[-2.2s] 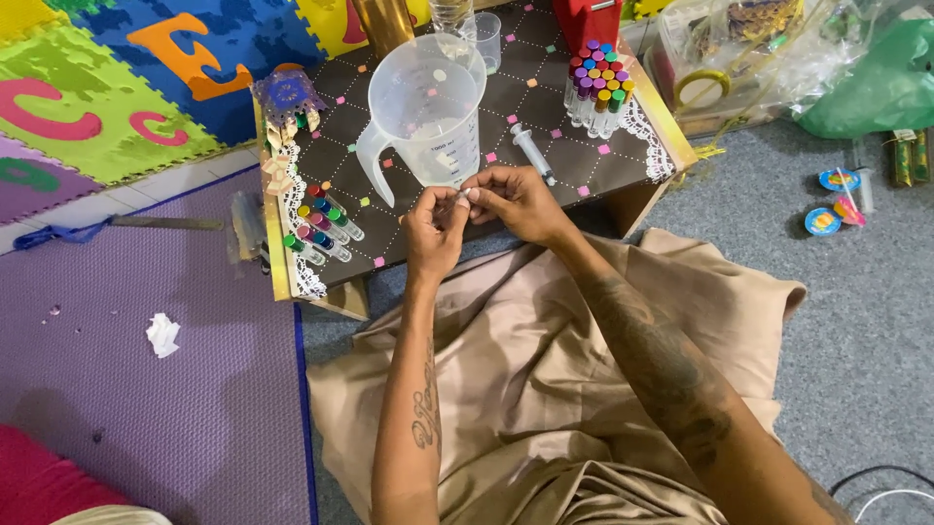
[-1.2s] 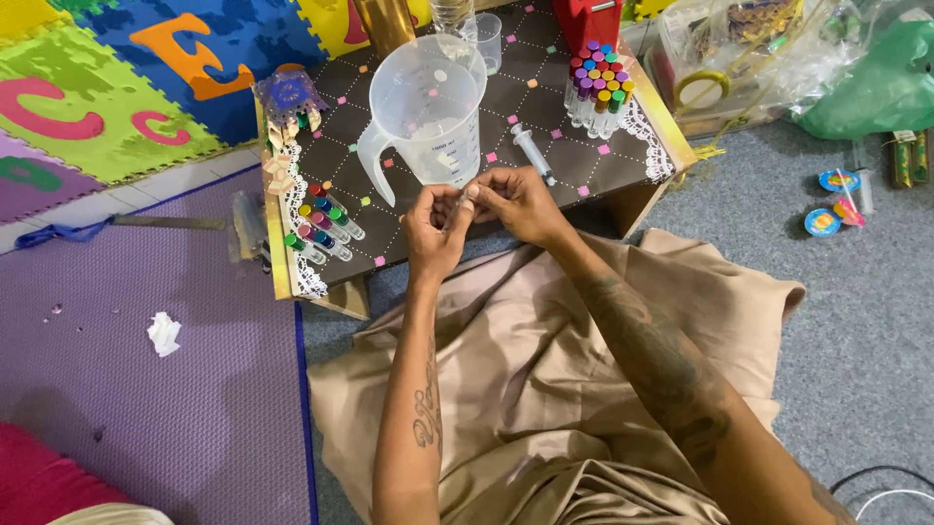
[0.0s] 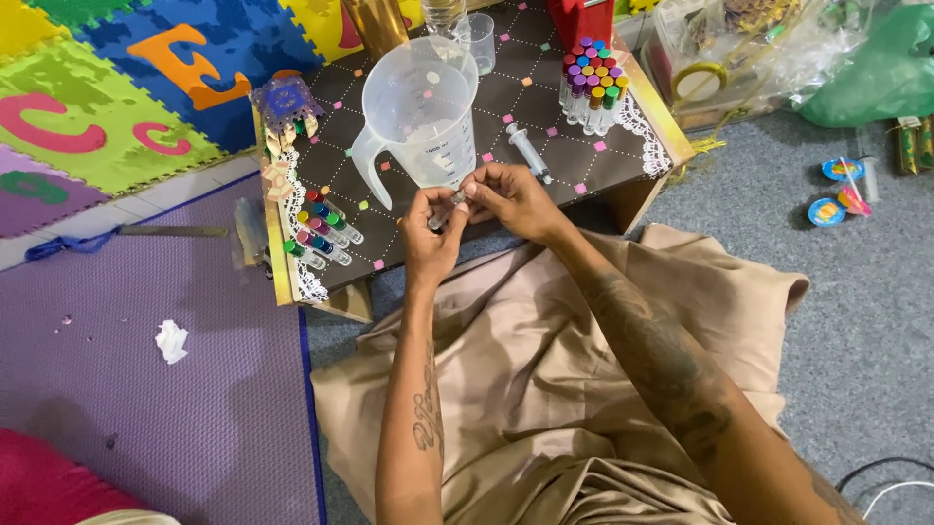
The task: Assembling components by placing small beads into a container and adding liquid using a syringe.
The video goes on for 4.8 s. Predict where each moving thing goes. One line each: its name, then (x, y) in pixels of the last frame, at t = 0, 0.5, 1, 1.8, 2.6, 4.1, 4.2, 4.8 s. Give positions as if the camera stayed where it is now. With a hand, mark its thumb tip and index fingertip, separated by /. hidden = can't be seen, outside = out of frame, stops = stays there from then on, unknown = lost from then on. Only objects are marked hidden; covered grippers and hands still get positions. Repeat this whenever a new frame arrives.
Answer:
left hand: (462, 205)/(455, 199) (462, 205)/(460, 206) (456, 205)/(454, 203) (460, 204)/(461, 218) (458, 198)/(459, 191) (460, 212)/(433, 188) (460, 214)/(432, 190) (457, 217)/(433, 196)
right hand: (463, 188)/(457, 189) (461, 194)/(453, 190) (464, 191)/(452, 186) (464, 199)/(456, 194) (471, 183)/(464, 179) (522, 144)/(523, 105) (530, 138)/(532, 94) (542, 144)/(533, 140)

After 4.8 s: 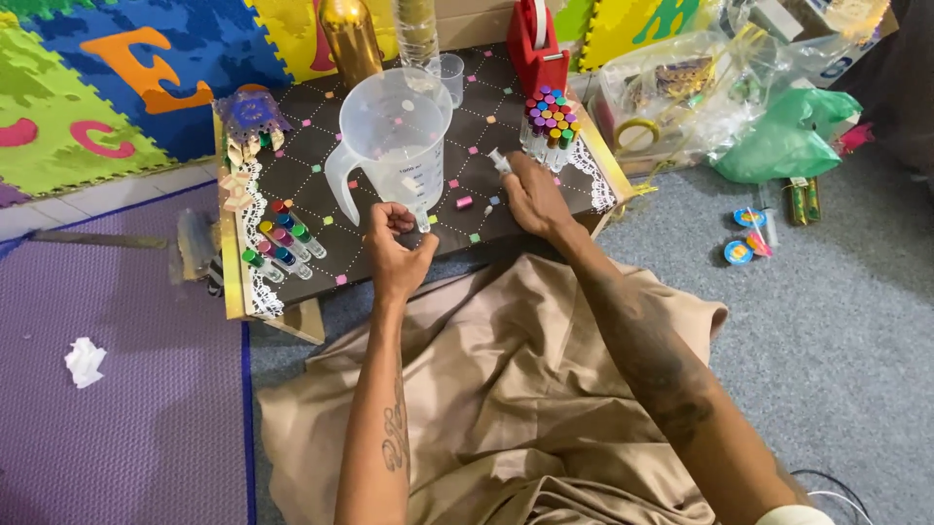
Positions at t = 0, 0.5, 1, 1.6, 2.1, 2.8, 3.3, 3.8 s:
clear plastic syringe: (502, 163) (513, 157) (501, 168) (501, 161) (453, 152) (375, 138) hidden hidden
left hand: (427, 237)/(405, 215) (414, 224)/(400, 209) (410, 226)/(397, 217) (379, 172)/(368, 175) (372, 97)/(363, 102) (408, 112)/(383, 107) (394, 114)/(386, 111) (384, 124)/(384, 101)
right hand: (508, 176)/(499, 171) (519, 149)/(509, 136) (489, 197)/(502, 168) (488, 187)/(494, 175) (513, 106)/(504, 151) (388, 95)/(394, 89) (393, 103)/(400, 106) (402, 112)/(398, 111)

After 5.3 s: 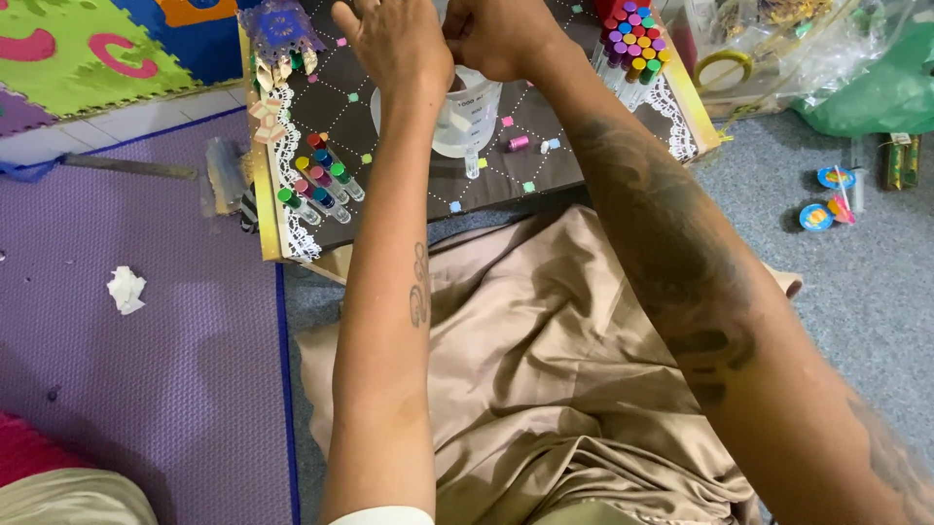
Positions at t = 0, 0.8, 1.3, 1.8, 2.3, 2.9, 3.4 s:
left hand: outside (428, 33)/outside (431, 41)/outside (425, 37)/outside (440, 70)/(421, 51) (467, 176)/(440, 162) (473, 163)/(467, 167)
right hand: (458, 44)/(450, 48) (453, 41)/(466, 46) (460, 44)/(472, 46) (453, 41)/(465, 47) (446, 42)/(443, 33) (430, 68)/(437, 63) (451, 61)/(454, 68)

